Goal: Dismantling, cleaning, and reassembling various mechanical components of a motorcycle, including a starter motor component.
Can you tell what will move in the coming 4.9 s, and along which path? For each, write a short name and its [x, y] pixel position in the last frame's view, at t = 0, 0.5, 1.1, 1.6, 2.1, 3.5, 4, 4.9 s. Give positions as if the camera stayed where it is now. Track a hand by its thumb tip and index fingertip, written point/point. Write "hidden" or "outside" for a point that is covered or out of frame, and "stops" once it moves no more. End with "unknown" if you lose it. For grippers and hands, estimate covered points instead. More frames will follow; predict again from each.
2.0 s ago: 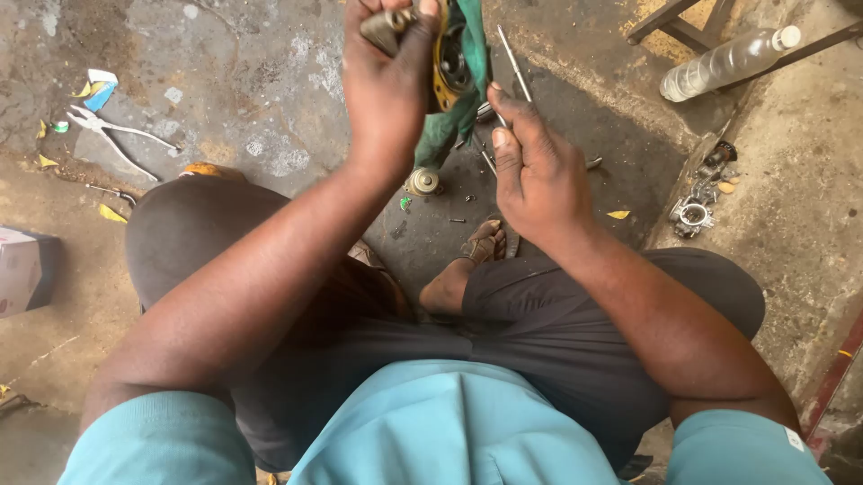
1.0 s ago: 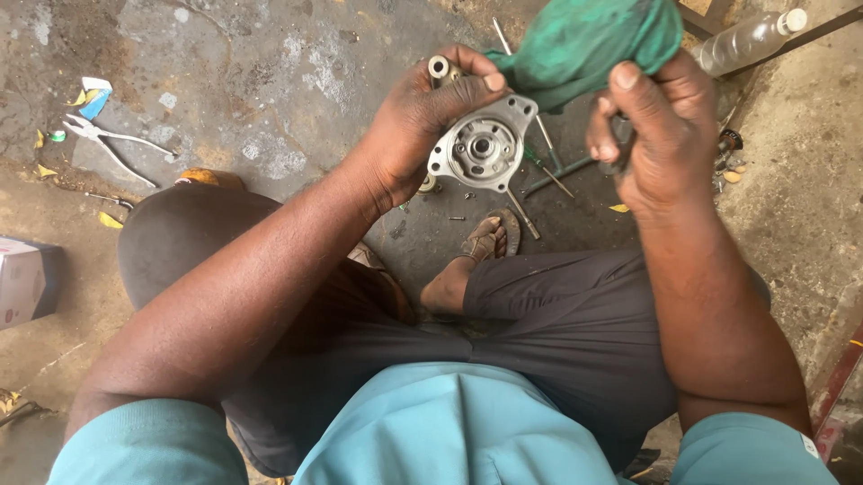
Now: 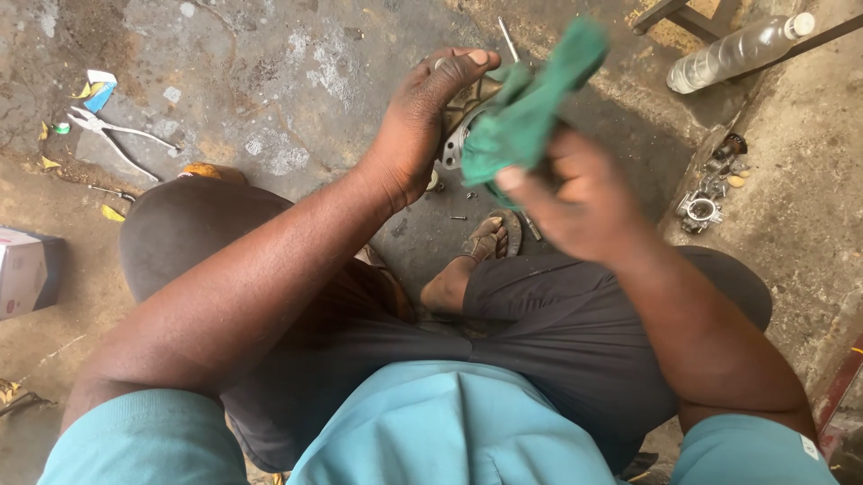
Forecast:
metal starter motor housing: [467, 124] [488, 95] [468, 71] [468, 54] [463, 61] [454, 58] [475, 57] [498, 25]
green cloth rag: [526, 115] [544, 113] [503, 102] [500, 101] [482, 122] [479, 99] [498, 101] [502, 110]
metal screwdriver with socket handle: [592, 145] [575, 140] [541, 157] [503, 153] [493, 163] [513, 129] [531, 165] [541, 102]
left hand: [473, 63]/[491, 64] [513, 140]/[494, 68] [476, 100]/[477, 53] [468, 59]/[449, 28] [457, 59]/[473, 74] [464, 52]/[446, 58] [492, 58]/[469, 55] [517, 27]/outside
right hand: [503, 175]/[490, 146] [545, 124]/[545, 92] [538, 166]/[541, 147] [505, 164]/[517, 166] [502, 172]/[516, 160] [503, 153]/[488, 127] [520, 148]/[509, 129] [546, 104]/[545, 101]

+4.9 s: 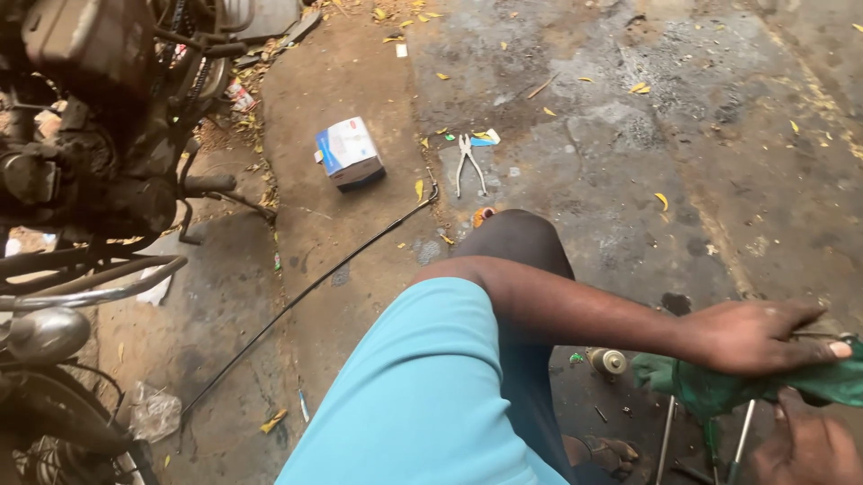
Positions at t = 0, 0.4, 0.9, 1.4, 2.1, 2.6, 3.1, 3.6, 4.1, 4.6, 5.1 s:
metal starter motor housing: [816, 337] [808, 332] [781, 333] [750, 347] [771, 330] [787, 342] [747, 330] [792, 364] [790, 329] [832, 371] [855, 385]
green cloth rag: [755, 383] [727, 382] [728, 380] [719, 385] [750, 368] [765, 377] [737, 387] [751, 406] [797, 368] [825, 406] outside
metal screwdriver with socket handle: [782, 411] [772, 400] [734, 404] [745, 414] [735, 405] [749, 420] [784, 422] [826, 425] [830, 464] [781, 417] hidden
left hand: [844, 353]/[817, 314] [821, 355]/[827, 312] [819, 349]/[807, 323] [803, 350]/[778, 341] [801, 331]/[762, 326] [816, 362]/[785, 333] [761, 357]/[771, 312] [796, 406]/[816, 362] [777, 368]/[809, 307] [830, 403]/outside [822, 407]/outside
right hand: [785, 417]/[788, 414] [768, 402]/[762, 394] [739, 423]/[738, 399] [728, 417]/[745, 393] [704, 404]/[749, 379] [720, 408]/[754, 389] [731, 408]/[739, 403] [812, 430]/[832, 418] [818, 467]/[828, 443] [777, 427]/[774, 412] [848, 441]/outside

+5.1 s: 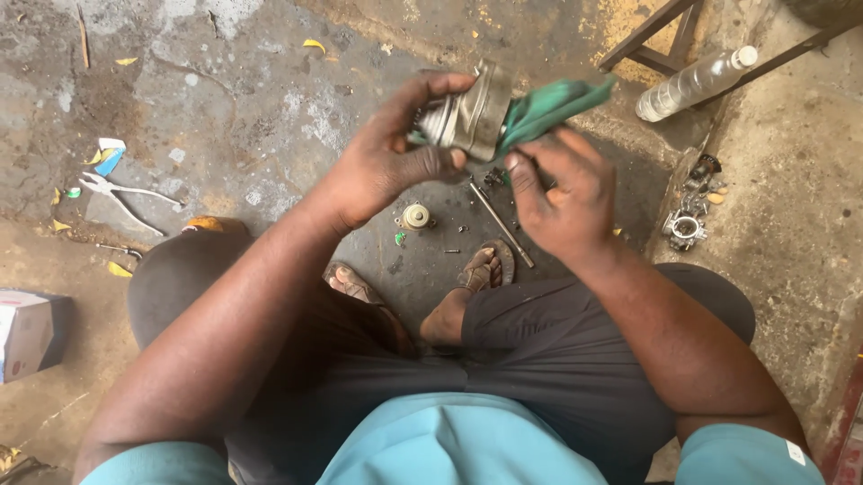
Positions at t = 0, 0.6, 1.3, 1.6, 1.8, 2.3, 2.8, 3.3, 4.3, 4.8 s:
metal starter motor housing: [467, 116] [457, 124] [459, 125] [495, 141] [490, 136] [483, 129] [472, 148] [465, 147] [459, 150] [327, 59]
green cloth rag: [546, 108] [533, 130] [505, 162] [523, 149] [537, 136] [556, 140] [513, 169] [531, 152] [504, 164] [489, 254]
metal screwdriver with socket handle: hidden hidden hidden hidden hidden hidden [547, 257] [544, 238] hidden hidden
left hand: [462, 165]/[456, 60] [463, 129]/[455, 89] [477, 150]/[455, 80] [494, 183]/[497, 77] [473, 151]/[472, 57] [446, 101]/[452, 42] [490, 137]/[480, 91] [477, 118]/[457, 110] [463, 106]/[454, 128] [277, 18]/[358, 33]
right hand: [512, 155]/[510, 139] [495, 165]/[531, 113] [483, 185]/[494, 165] [506, 170]/[502, 172] [517, 164]/[512, 163] [521, 171]/[529, 165] [499, 194]/[508, 190] [500, 185]/[508, 180] [500, 186]/[509, 167] [517, 301]/[506, 281]

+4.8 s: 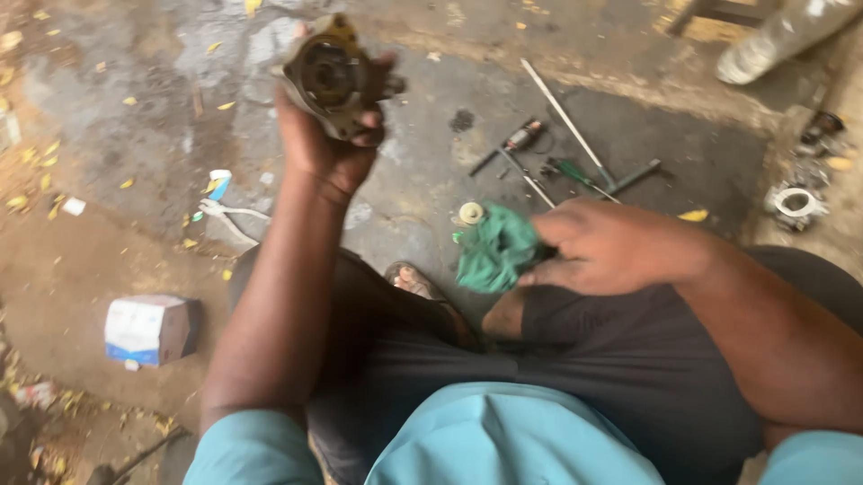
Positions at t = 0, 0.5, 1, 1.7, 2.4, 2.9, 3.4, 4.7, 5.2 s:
metal starter motor housing: [334, 78] [429, 158] [459, 168] [441, 171] [454, 168] [456, 173] [463, 184] [478, 183] [480, 190]
green cloth rag: [496, 248] [570, 96] [521, 122] [502, 108] [510, 105] [512, 105] [526, 124] [535, 128] [537, 130]
metal screwdriver with socket handle: hidden hidden [558, 183] [715, 152] [562, 222] [554, 262] [583, 233] [548, 260] [556, 261]
left hand: [286, 49]/[361, 49] [396, 95]/[483, 100] [441, 116]/[509, 148] [423, 118]/[501, 132] [439, 116]/[506, 142] [444, 123]/[507, 148] [456, 139]/[501, 168] [469, 143]/[520, 166] [474, 145]/[516, 167]
right hand: [527, 293]/[516, 274] [565, 140]/[559, 142] [536, 185]/[538, 145] [729, 170]/[736, 130] [561, 245]/[597, 199] [498, 239]/[500, 224] [512, 236]/[512, 228] [477, 255]/[479, 239] [484, 250]/[491, 241]

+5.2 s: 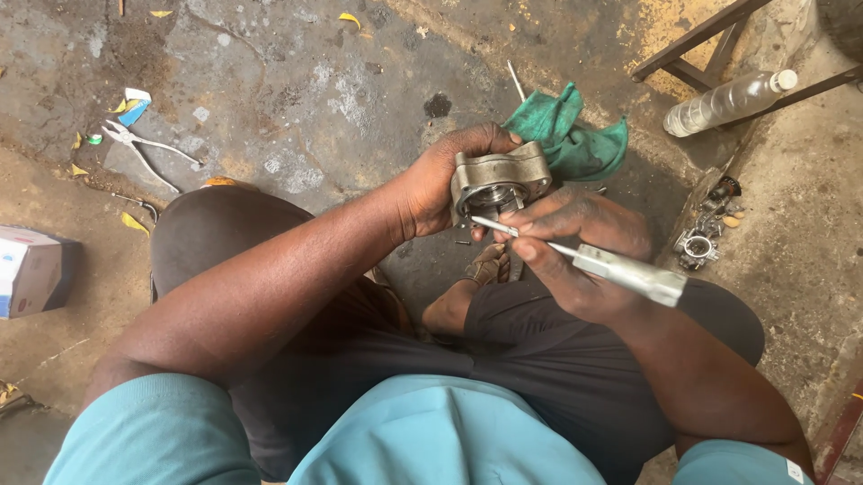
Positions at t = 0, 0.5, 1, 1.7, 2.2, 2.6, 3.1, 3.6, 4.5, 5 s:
metal starter motor housing: [499, 182] [502, 181] [495, 176] [483, 166] [479, 163] [483, 158] [488, 142] [500, 154] [515, 139] [513, 141]
green cloth rag: [569, 135] [566, 134] [562, 131] [544, 121] [544, 121] [551, 120] [520, 174] [482, 203] [511, 193] [512, 189]
metal screwdriver with socket handle: [593, 260] [577, 273] [682, 249] [754, 139] [663, 120] [647, 134] [511, 246] [482, 266] [582, 215] [585, 176]
left hand: [507, 136]/[535, 167] [506, 138]/[533, 165] [496, 129]/[534, 157] [485, 117]/[530, 148] [485, 118]/[528, 143] [481, 110]/[524, 135] [477, 107]/[509, 115] [483, 130]/[507, 127] [489, 106]/[518, 99] [508, 103]/[540, 121]
right hand: [520, 238]/[527, 231] [506, 249]/[518, 234] [598, 225]/[606, 227] [689, 121]/[686, 118] [608, 152]/[616, 166] [607, 168]/[617, 183] [489, 236]/[500, 222] [467, 220]/[486, 218] [546, 128]/[549, 129] [531, 174]/[531, 174]

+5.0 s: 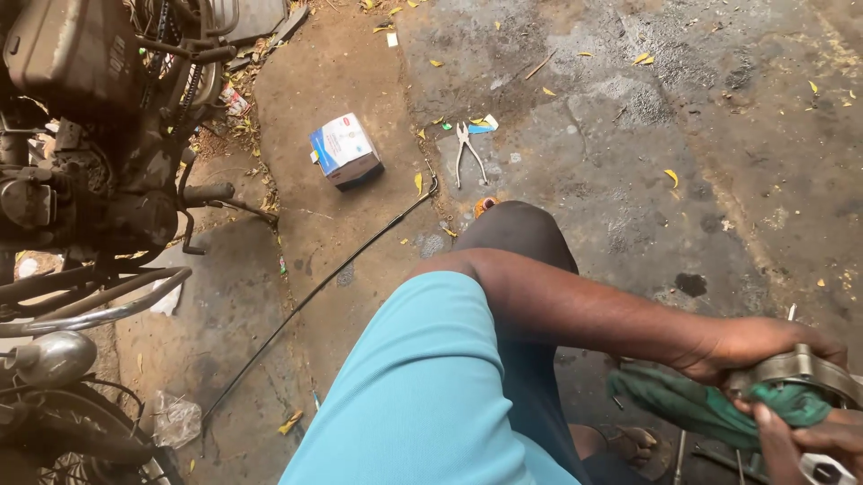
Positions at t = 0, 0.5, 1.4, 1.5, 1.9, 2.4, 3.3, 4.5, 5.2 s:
metal starter motor housing: [798, 377] [812, 351] [798, 336] [796, 342] [759, 345] [765, 327] [763, 397] [774, 378] [774, 385]
green cloth rag: [728, 407] [752, 387] [743, 368] [740, 369] [729, 362] [829, 447] [842, 446] [854, 407] outside
metal screwdriver with socket handle: [828, 470] [784, 439] [739, 406] [745, 401] [727, 388] outside outside outside outside
left hand: [829, 349]/[844, 387] [825, 309]/[840, 335] [801, 295]/[813, 321] [801, 300]/[810, 323] [779, 308]/[780, 323] [797, 282]/[830, 347] [812, 374]/[824, 417] [809, 347]/[822, 385] [828, 363]/[844, 403]
right hand: [765, 415]/[762, 414] [825, 399]/[848, 395] [760, 385]/[798, 378] [769, 388]/[803, 387] [753, 397]/[769, 377] outside outside outside outside

